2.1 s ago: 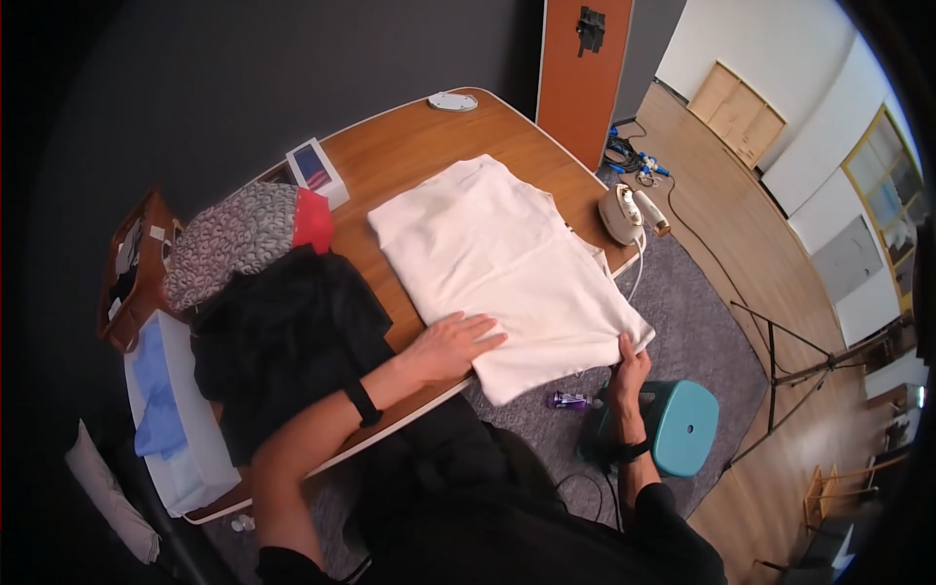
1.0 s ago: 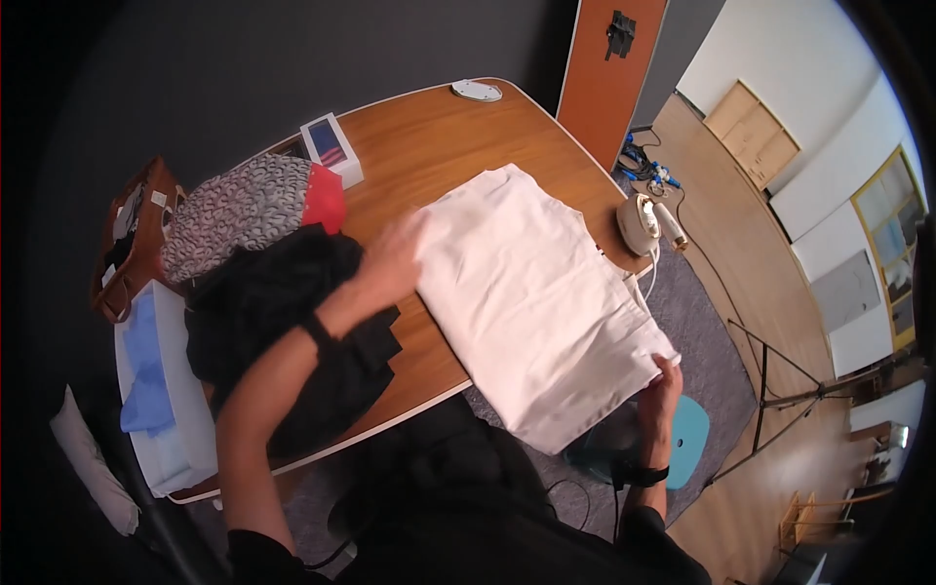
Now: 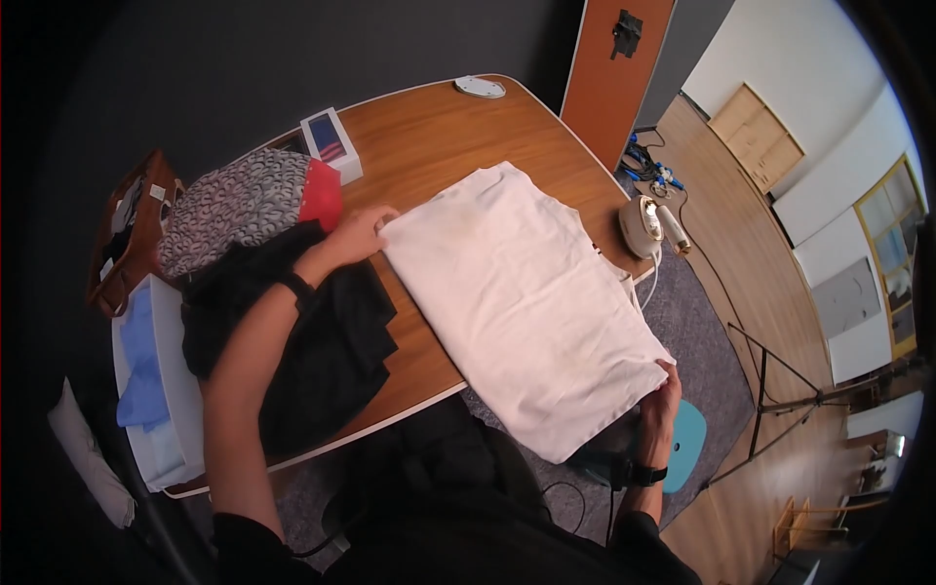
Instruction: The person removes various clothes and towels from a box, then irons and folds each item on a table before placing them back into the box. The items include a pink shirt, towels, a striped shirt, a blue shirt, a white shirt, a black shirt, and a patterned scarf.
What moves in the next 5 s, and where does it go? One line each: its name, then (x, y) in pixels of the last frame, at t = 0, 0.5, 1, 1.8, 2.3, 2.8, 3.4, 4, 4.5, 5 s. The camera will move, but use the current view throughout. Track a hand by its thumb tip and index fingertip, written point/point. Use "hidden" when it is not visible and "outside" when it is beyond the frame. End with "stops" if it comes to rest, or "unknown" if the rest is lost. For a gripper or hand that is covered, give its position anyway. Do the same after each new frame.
white T-shirt: (522, 304) (527, 302) (528, 310) (484, 278) (482, 276) (479, 271) (482, 265) (505, 267) stops
left hand: (384, 240)/(397, 214) (482, 416)/(525, 390) (517, 422)/(538, 396) (417, 280)/(419, 278) (387, 247)/(391, 255) (384, 250)/(389, 250) (490, 375)/(487, 323) (427, 349)/(435, 322) (428, 357)/(435, 332) (478, 359)/(492, 326)
right hand: (659, 361)/(658, 347) (660, 359)/(655, 356) (677, 353)/(674, 353) (553, 226)/(558, 208) (571, 228)/(571, 216) (564, 220)/(571, 216) (552, 271)/(554, 239) (552, 307)/(551, 276) (627, 265)/(630, 239) (656, 229)/(666, 210)

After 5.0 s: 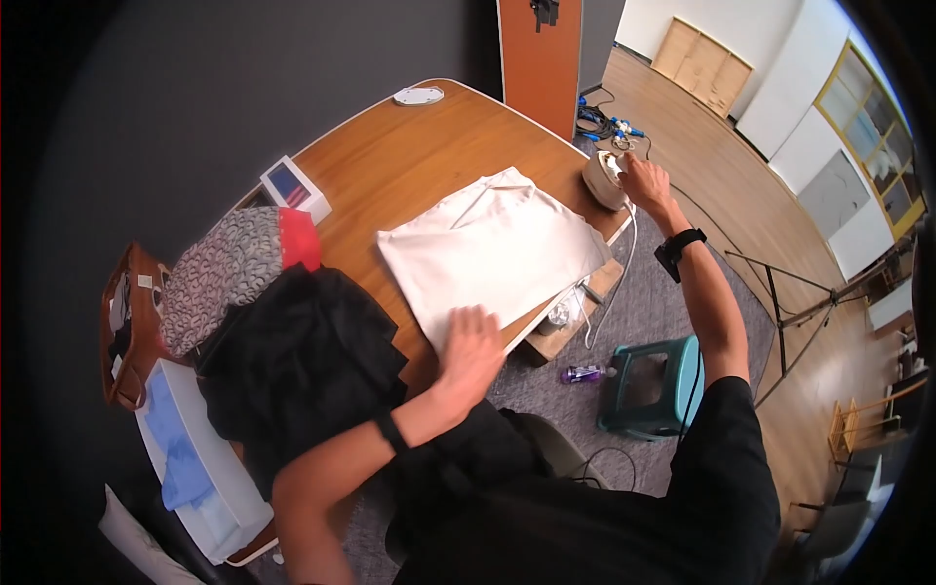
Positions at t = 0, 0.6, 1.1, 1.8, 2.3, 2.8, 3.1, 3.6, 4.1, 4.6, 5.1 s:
white T-shirt: (487, 254) (485, 257) (506, 245) (490, 244) (488, 262) stops
small cream electric iron: (608, 178) (645, 197) (618, 222) (551, 270) (605, 234) (534, 209) (555, 185) (511, 182) (500, 169) (516, 159) (435, 272)
left hand: (485, 348)/(489, 313) (570, 275)/(566, 256) (480, 321)/(498, 301) (504, 341)/(521, 314) (475, 365)/(480, 342) (482, 377)/(503, 330) (484, 375)/(503, 327) (478, 382)/(507, 331) (477, 375)/(507, 332) (479, 379)/(508, 332) (496, 372)/(512, 332)
right hand: (621, 178)/(625, 158) (665, 206)/(672, 179) (647, 234)/(648, 200) (555, 288)/(570, 253) (603, 245)/(615, 218) (529, 217)/(537, 190) (543, 193)/(550, 167) (502, 190)/(505, 162) (492, 181)/(491, 155) (501, 168)/(506, 143) (432, 285)/(413, 251)

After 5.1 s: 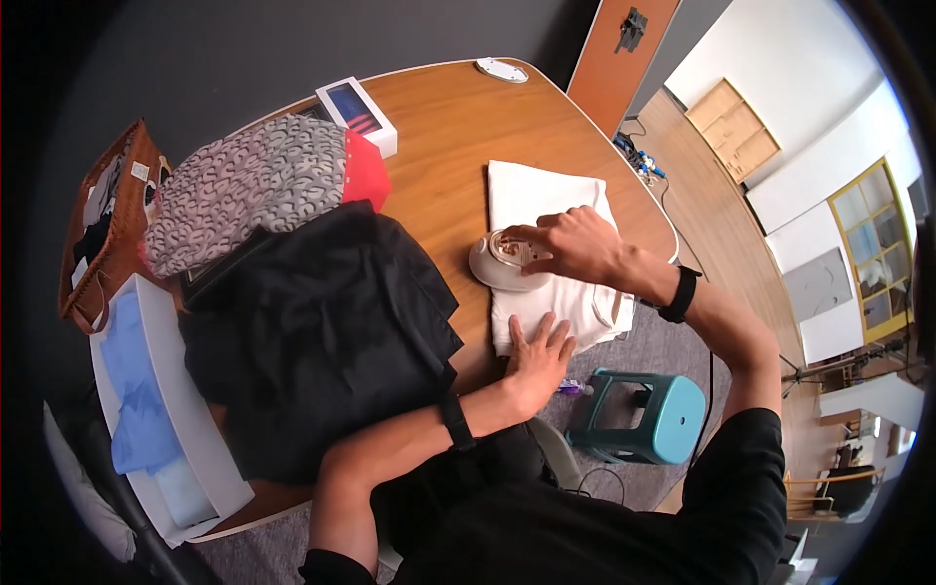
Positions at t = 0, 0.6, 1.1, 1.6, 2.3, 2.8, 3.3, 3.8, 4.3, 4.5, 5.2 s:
white T-shirt: (556, 241) (556, 241) (556, 241) (556, 241) (562, 266) (551, 307) (558, 304) (556, 286) (546, 283) (556, 292) (554, 242)
small cream electric iron: (512, 257) (598, 189) (643, 228) (658, 219) stops
left hand: (542, 374)/(567, 338) (531, 380)/(568, 339) (529, 378)/(568, 340) (545, 353)/(571, 323) (500, 306)/(539, 294) (488, 363)/(535, 348) (496, 355)/(522, 334) (508, 292)/(504, 291) (505, 296)/(500, 303) (517, 318)/(513, 295) (505, 270)/(507, 260)
right hand: (526, 274)/(511, 231) (602, 204)/(604, 172) (647, 232)/(657, 211) (660, 218)/(670, 199) (626, 322)/(620, 299) (612, 352)/(597, 339) (631, 309)/(618, 300) (620, 292)/(613, 283) (614, 266)/(614, 266) (625, 279)/(624, 274) (609, 261)/(621, 230)

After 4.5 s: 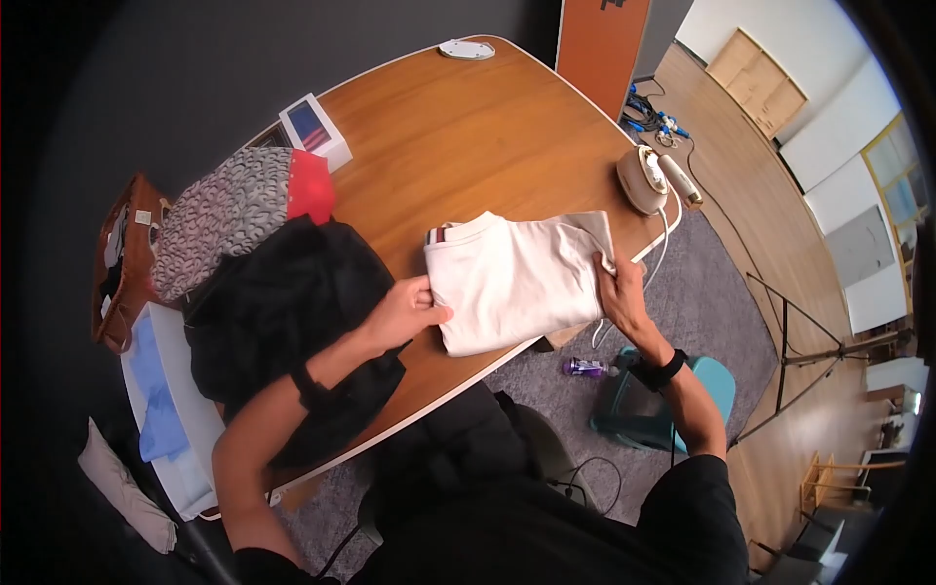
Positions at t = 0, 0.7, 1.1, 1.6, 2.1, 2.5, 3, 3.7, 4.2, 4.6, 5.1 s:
white T-shirt: (518, 278) (513, 224) (511, 284) (512, 216) (511, 207) (517, 209) (514, 208) (526, 210) (523, 215) (516, 236) (507, 304)
left hand: (456, 311)/(460, 286) (451, 261)/(456, 249) (430, 341)/(472, 324) (432, 205)/(445, 223) (453, 200)/(435, 194) (442, 216)/(439, 178) (448, 206)/(443, 182) (497, 230)/(504, 196) (500, 252)/(504, 210) (501, 308)/(503, 249) (533, 336)/(529, 316)
right hand: (597, 256)/(597, 251) (566, 238)/(581, 200) (581, 327)/(572, 306) (573, 201)/(568, 213) (572, 187)/(573, 202) (580, 213)/(591, 192) (587, 216)/(604, 186) (540, 250)/(569, 217) (580, 235)/(599, 205) (556, 272)/(574, 239) (588, 363)/(575, 344)

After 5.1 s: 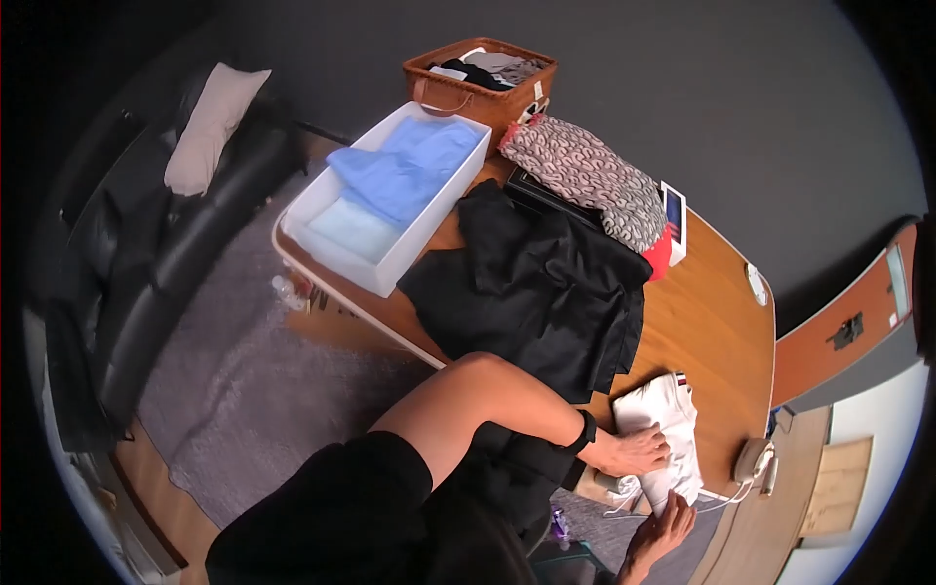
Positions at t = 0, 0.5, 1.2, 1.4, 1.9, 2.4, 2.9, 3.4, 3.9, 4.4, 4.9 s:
white T-shirt: (661, 439) (568, 389) (365, 133) (371, 181) (370, 196) (377, 199) (382, 198) (393, 197) stops
left hand: (642, 468)/(654, 457) (611, 343)/(623, 328) (363, 82)/(372, 93) (356, 146)/(357, 152) (336, 194)/(346, 161) (391, 166)/(392, 144) (392, 195)/(395, 159) (408, 200)/(425, 166) (535, 289)/(560, 253) (527, 226)/(541, 202) (501, 212)/(511, 204)
right hand: (663, 509)/(677, 492) (706, 440)/(726, 422) (670, 417)/(681, 405) (669, 416)/(678, 406) (668, 416)/(673, 406) (668, 415)/(669, 407) (667, 416)/(666, 409) (667, 418)/(663, 411) (668, 418)/(665, 410) (662, 414)/(655, 410) (658, 413)/(653, 410)

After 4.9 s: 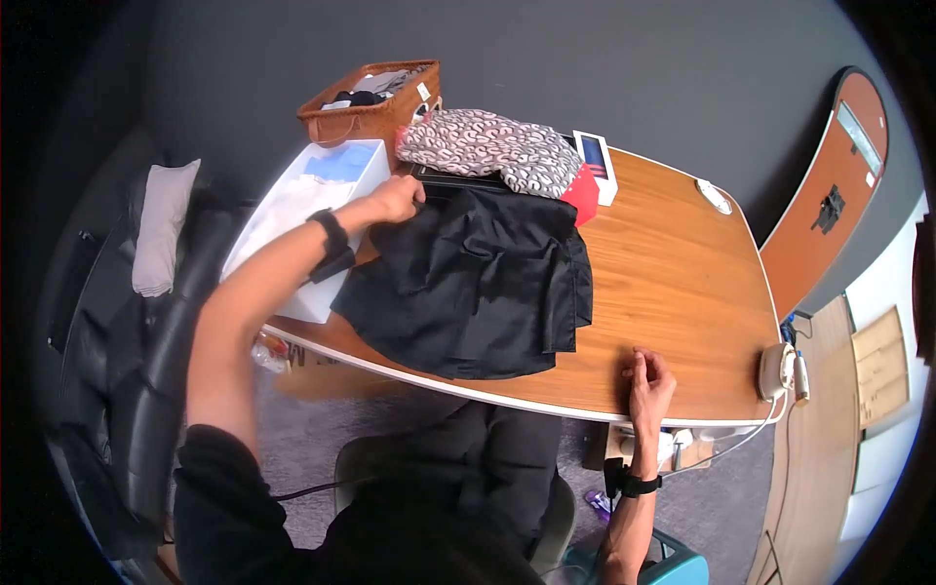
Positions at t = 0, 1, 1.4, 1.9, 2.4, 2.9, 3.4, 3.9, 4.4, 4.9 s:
black button-up shirt: (471, 281) (608, 331) (648, 346) (658, 360) (668, 320) (696, 265) (654, 283) (625, 333) (633, 325) (624, 324)
left hand: (407, 209)/(416, 199) (635, 246)/(648, 178) (615, 367)/(623, 291) (621, 353)/(628, 302) (662, 237)/(659, 222) outside (696, 109)/(693, 98) (655, 179)/(658, 171) (564, 262)/(577, 224) (544, 263)/(541, 247)
right hand: (639, 353)/(634, 352) (661, 263)/(669, 246) (719, 288)/(718, 280) (744, 306)/(734, 295) (763, 330)/(768, 321) (859, 296)/(856, 280) (781, 275)/(779, 270) (740, 337)/(752, 317) (768, 262)/(767, 247) (685, 305)/(688, 288)

